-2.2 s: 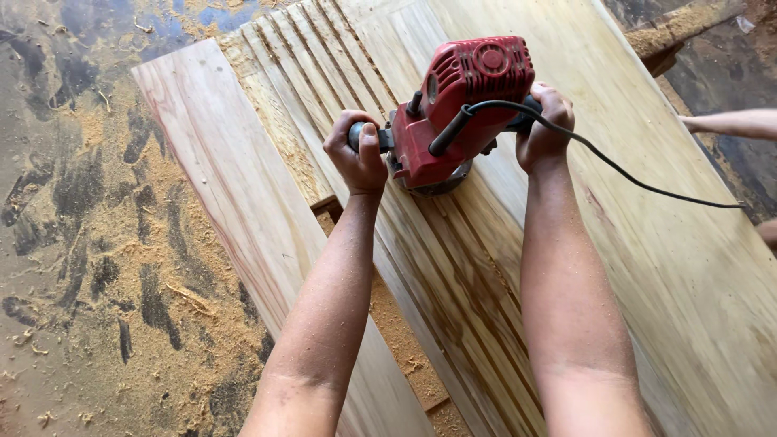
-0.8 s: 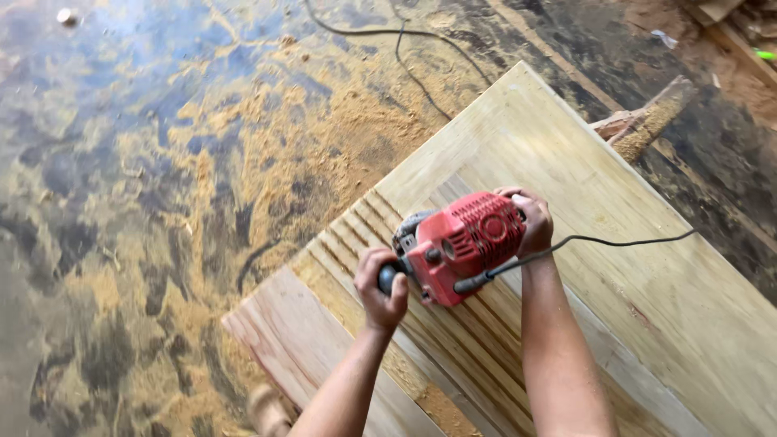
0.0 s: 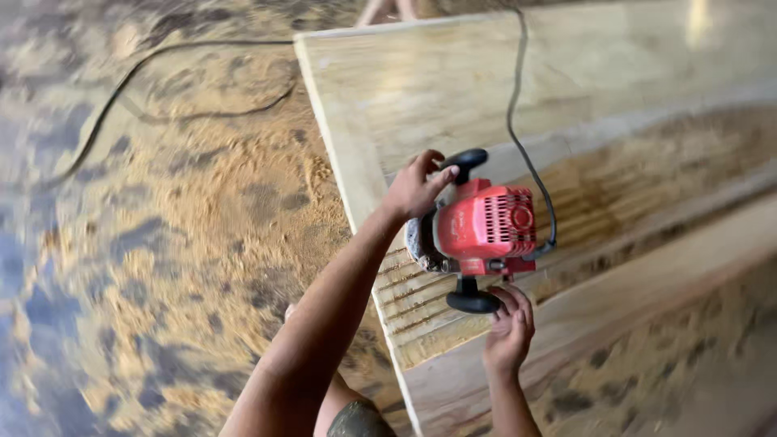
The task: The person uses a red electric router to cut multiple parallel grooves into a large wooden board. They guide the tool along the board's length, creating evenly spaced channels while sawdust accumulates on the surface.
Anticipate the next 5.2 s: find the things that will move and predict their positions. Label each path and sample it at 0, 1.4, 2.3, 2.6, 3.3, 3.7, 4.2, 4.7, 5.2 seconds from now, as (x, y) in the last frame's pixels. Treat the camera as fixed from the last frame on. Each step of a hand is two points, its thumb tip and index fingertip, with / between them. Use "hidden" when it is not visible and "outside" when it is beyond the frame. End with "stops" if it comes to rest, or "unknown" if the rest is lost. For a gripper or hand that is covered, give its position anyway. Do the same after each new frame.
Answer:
red electric router: (476, 228) (460, 249) (414, 264) (394, 270) (372, 279) (354, 291) (299, 292) (287, 285) (307, 283)
left hand: (455, 172)/(440, 160) (473, 168)/(449, 180) (428, 181)/(407, 195) (409, 184)/(390, 199) (388, 191)/(376, 203) (376, 202)/(365, 216) (329, 193)/(327, 207) (314, 193)/(314, 207) (333, 191)/(330, 205)
right hand: (521, 320)/(508, 299) (481, 325)/(458, 314) (431, 346)/(413, 330) (410, 356)/(394, 334) (393, 366)/(382, 347) (371, 369)/(374, 370) (304, 406)/(310, 379) (300, 384)/(302, 357) (316, 380)/(319, 355)

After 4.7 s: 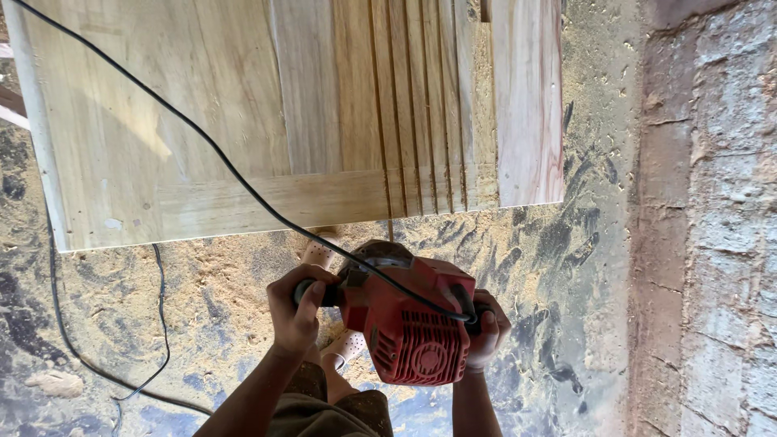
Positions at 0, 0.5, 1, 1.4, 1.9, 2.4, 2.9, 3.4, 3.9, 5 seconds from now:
red electric router: (406, 316) (407, 296) (406, 276) (404, 260) (401, 232) (401, 224) (399, 212) (396, 191) (397, 180) (395, 157)
left hand: (319, 283)/(330, 279) (318, 261)/(331, 261) (313, 237)/(328, 239) (324, 222)/(321, 219) (308, 197)/(321, 203) (307, 190)/(319, 196) (306, 182)/(317, 187) (304, 163)/(315, 175) (303, 148)/(312, 162) (302, 124)/(308, 141)
right hand: (490, 313)/(464, 301) (489, 296)/(465, 284) (488, 271)/(465, 262) (484, 258)/(465, 247) (459, 232)/(473, 232) (468, 226)/(472, 223) (469, 209)/(458, 214) (464, 193)/(459, 195) (466, 183)/(461, 188) (470, 161)/(457, 172)

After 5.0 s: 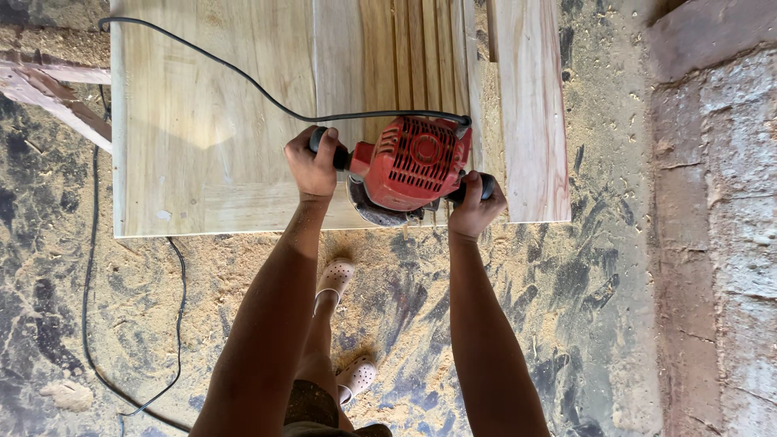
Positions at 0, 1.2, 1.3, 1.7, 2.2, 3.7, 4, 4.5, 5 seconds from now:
red electric router: (410, 165) (407, 146) (408, 160) (413, 200) (413, 226) (405, 83) (404, 58) (403, 9) outside
left hand: (332, 128)/(335, 146) (324, 103)/(334, 126) (324, 119)/(335, 141) (327, 162)/(339, 180) (328, 193)/(340, 205) (319, 41)/(328, 65) (319, 11)/(327, 36) outside outside
right hand: (479, 172)/(467, 185) (494, 154)/(465, 165) (496, 167)/(465, 177) (498, 209)/(468, 211) (499, 237)/(468, 236) (488, 96)/(461, 112) (487, 69)/(459, 88) (491, 28)/(464, 47) outside/(459, 4)

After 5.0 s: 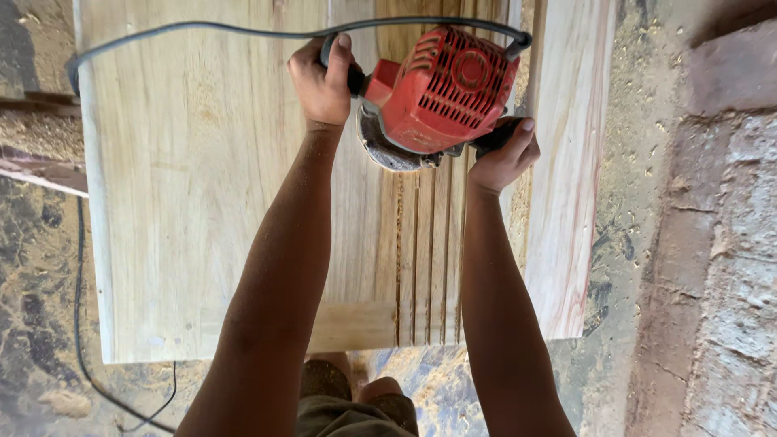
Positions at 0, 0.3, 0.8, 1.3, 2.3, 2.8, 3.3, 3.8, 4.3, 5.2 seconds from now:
red electric router: (441, 96) (438, 74) (438, 25) outside outside outside outside outside outside outside
left hand: (342, 37)/(347, 65) (343, 8)/(348, 38) outside outside outside unknown
right hand: (536, 123)/(500, 130) (537, 97)/(500, 107) (538, 52)/(502, 67) (543, 3)/(505, 25) outside outside outside outside outside outside

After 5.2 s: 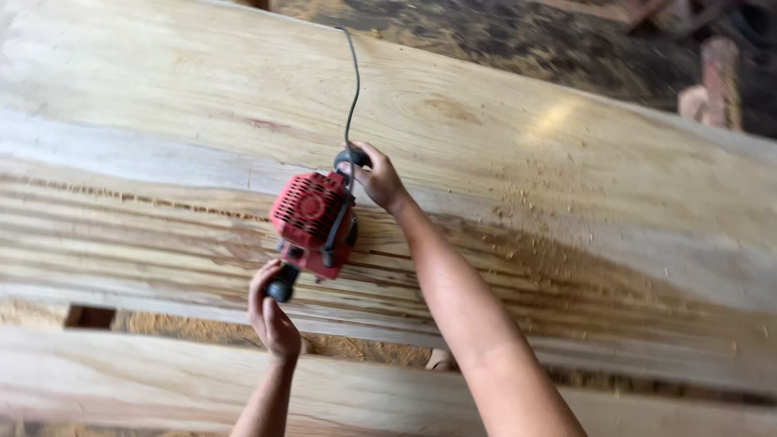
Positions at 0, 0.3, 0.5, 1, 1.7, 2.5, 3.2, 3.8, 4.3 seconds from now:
red electric router: (314, 223) (314, 225) (313, 223) (346, 228) (404, 234) (471, 246) (529, 256) (571, 265) (605, 271)
left hand: (268, 298)/(274, 268) (272, 287)/(281, 268) (269, 285)/(281, 272) (311, 293)/(319, 279) (372, 298)/(374, 283) (445, 309)/(443, 294) (511, 318)/(503, 302) (554, 324)/(544, 309) (589, 327)/(575, 314)
right hand: (342, 166)/(344, 149) (338, 167)/(336, 153) (341, 167)/(340, 153) (376, 174)/(373, 161) (428, 184)/(425, 175) (491, 195)/(491, 189) (546, 206)/(544, 201) (586, 212)/(583, 209) (611, 218)/(610, 214)

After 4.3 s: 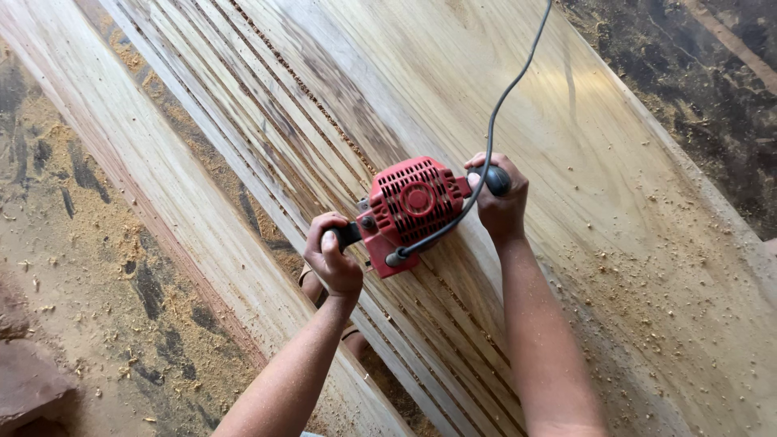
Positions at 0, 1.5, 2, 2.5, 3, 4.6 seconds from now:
red electric router: (410, 214) (433, 251) (469, 279) (513, 318) (545, 358) (593, 398)
left hand: (329, 232)/(343, 226) (363, 274)/(375, 265) (391, 309)/(403, 296) (429, 354)/(438, 338) (462, 384)/(465, 363) outside/(512, 430)
right hand: (474, 176)/(474, 168) (532, 208)/(506, 207) (565, 247)/(537, 244) (604, 292)/(572, 285) (643, 322)/(601, 300) (683, 359)/(646, 344)

